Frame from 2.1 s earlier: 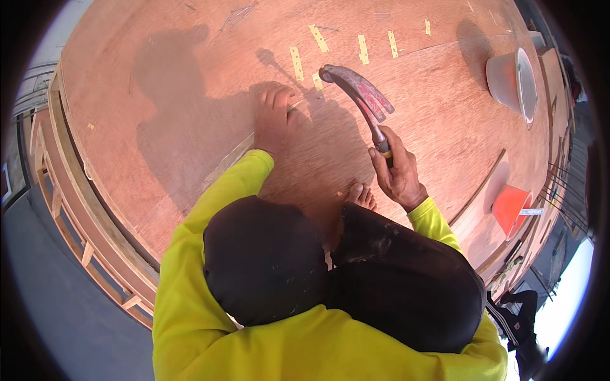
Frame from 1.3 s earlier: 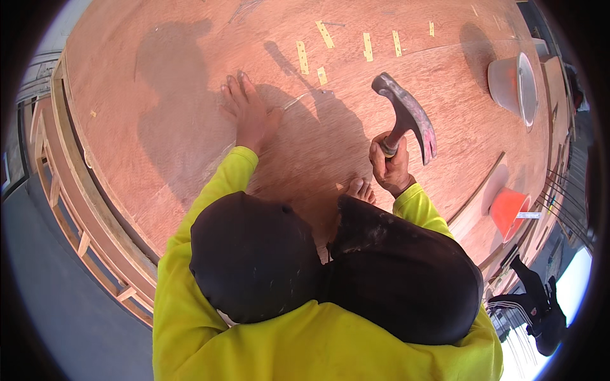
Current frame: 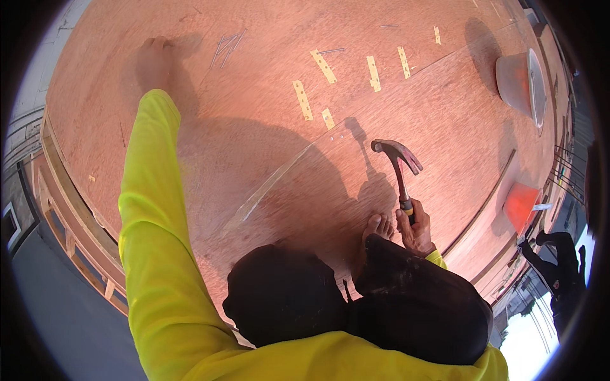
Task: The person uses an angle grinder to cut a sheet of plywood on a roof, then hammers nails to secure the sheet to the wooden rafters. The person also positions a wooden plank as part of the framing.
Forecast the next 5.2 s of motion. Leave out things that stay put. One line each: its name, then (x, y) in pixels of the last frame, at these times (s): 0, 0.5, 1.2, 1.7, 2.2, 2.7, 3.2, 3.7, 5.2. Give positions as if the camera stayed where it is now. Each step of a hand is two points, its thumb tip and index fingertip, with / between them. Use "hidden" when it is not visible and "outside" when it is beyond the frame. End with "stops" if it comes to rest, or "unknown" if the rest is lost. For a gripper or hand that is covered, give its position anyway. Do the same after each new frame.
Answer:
claw hammer with black and yellow grip: (401, 185) (379, 164) (387, 166) (380, 167) (401, 172) (385, 164) (431, 173) (379, 153) (322, 179)
small steel nail: (220, 75) (292, 123) (332, 127) (335, 129) (338, 130) (339, 132) (339, 132) (339, 132) hidden
left hand: (167, 45)/(166, 38) (283, 123)/(285, 119) (328, 130)/(329, 128) (327, 134)/(329, 134) (329, 131)/(331, 129) (305, 176)/(289, 139) (306, 183)/(288, 143) (305, 184)/(287, 144) (249, 226)/(214, 212)
right hand: (397, 211)/(401, 201) (384, 194)/(387, 178) (387, 199)/(392, 179) (386, 198)/(392, 177) (390, 196)/(397, 179) (390, 195)/(397, 178) (393, 186)/(403, 173) (385, 181)/(392, 166) (339, 197)/(338, 184)

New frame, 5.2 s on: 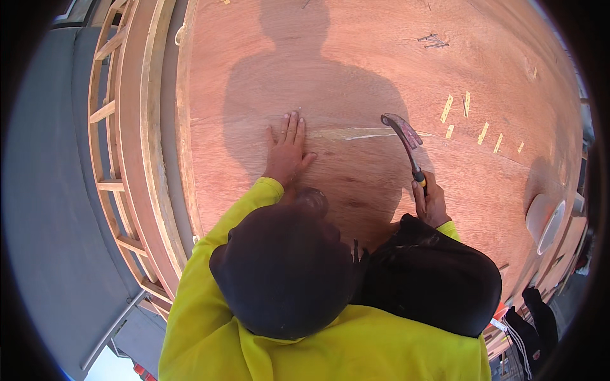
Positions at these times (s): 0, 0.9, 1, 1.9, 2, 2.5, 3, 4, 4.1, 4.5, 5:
claw hammer with black and yellow grip: (413, 162) (397, 152) (394, 152) (425, 162) (425, 162) (425, 162) (417, 163) (342, 29) (321, 10) outside outside
left hand: (315, 155)/(302, 119) (221, 131)/(200, 123) (216, 134)/(195, 129) (224, 164)/(198, 167) (230, 182)/(204, 190) (246, 195)/(209, 199) (244, 200)/(209, 204) (219, 27)/(197, 30) (220, 30)/(196, 31) (218, 30)/(194, 32) outside/(207, 5)
right hand: (414, 183)/(418, 174) (406, 172)/(412, 161) (404, 173)/(411, 160) (452, 180)/(459, 168) (457, 164)/(463, 152) (405, 122)/(403, 109) (426, 185)/(436, 166) (358, 58)/(359, 33) (338, 35)/(337, 7) outside outside

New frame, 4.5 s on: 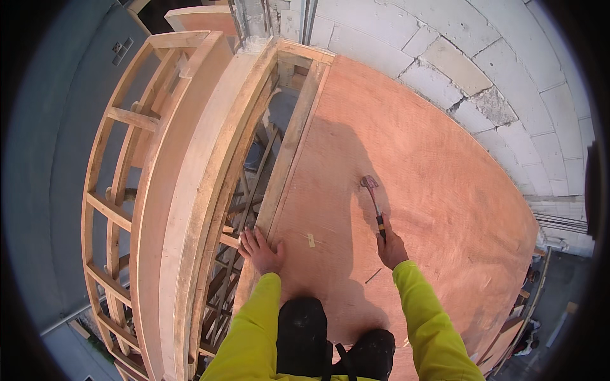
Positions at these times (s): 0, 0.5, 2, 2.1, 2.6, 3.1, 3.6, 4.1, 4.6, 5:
claw hammer with black and yellow grip: (377, 212) (343, 99) (378, 167) (399, 214) (419, 288) (417, 293) stops
left hand: (280, 238)/(254, 224) (288, 180)/(269, 178) (277, 177)/(258, 179) (276, 173)/(256, 174) (335, 269)/(316, 254) (326, 273)/(306, 253) (323, 262)/(314, 245) outside outside (442, 378)/(438, 366)
right hand: (379, 238)/(385, 214) (352, 127)/(355, 101) (371, 199)/(382, 185) (381, 245)/(395, 234) (386, 300)/(401, 297) (378, 332)/(396, 330) (383, 326)/(399, 318) outside outside outside

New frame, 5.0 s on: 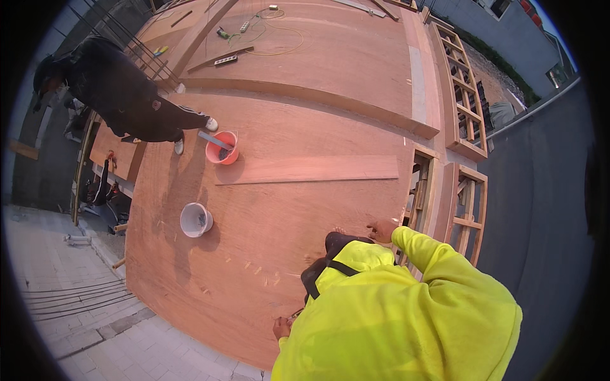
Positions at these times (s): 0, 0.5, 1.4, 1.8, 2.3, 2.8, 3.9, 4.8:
left hand: (285, 317)/(284, 313) (268, 266)/(265, 263) (272, 219)/(269, 214) (267, 216)/(265, 211) (262, 213)/(260, 209) (260, 216)/(259, 212) (309, 205)/(306, 201) (345, 167)/(338, 162)
right hand: (369, 236)/(368, 227) (388, 257)/(389, 249) (371, 276)/(373, 270) (365, 280)/(363, 275) (360, 280)/(364, 273) (358, 279)/(364, 272) (473, 241)/(474, 233) (535, 278)/(558, 300)

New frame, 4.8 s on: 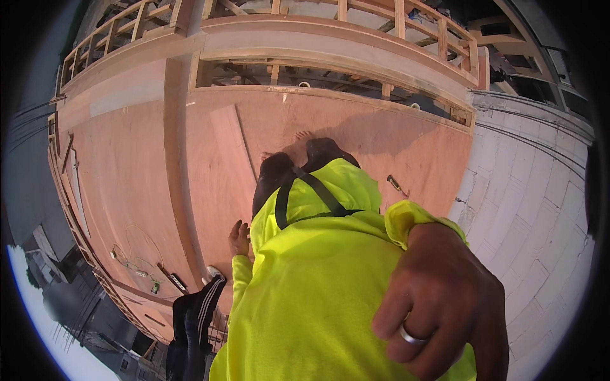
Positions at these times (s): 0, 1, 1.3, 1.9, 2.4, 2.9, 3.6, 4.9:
left hand: (243, 223)/(239, 219) (229, 214)/(227, 210) (238, 209)/(235, 204) (263, 215)/(259, 213) (283, 227)/(279, 225) (267, 217)/(262, 214) (261, 227)/(258, 223) (255, 232)/(253, 228)
right hand: (412, 364)/outside (396, 361)/outside (346, 153)/(345, 146) (370, 122)/(367, 118) (355, 101)/(352, 98) (364, 119)/(362, 116) (360, 137)/(358, 132) (361, 148)/(359, 143)

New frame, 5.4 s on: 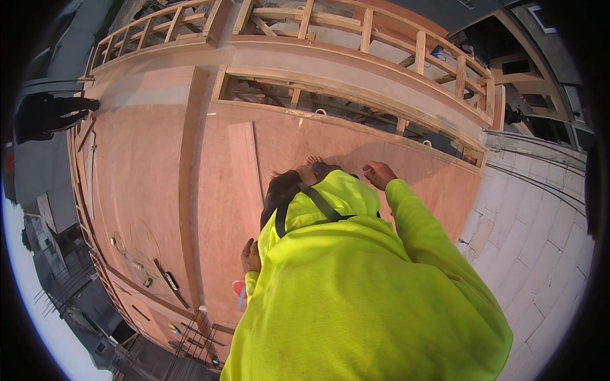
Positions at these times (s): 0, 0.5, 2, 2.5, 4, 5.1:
left hand: (254, 243)/(253, 238) (259, 243)/(256, 240) (290, 241)/(287, 240) (290, 244)/(287, 243) (237, 255)/(242, 254) (148, 213)/(155, 213)
right hand: (366, 174)/(364, 168) (368, 164)/(362, 161) (354, 140)/(354, 139) (344, 133)/(344, 133) (249, 139)/(252, 138) (150, 121)/(154, 119)

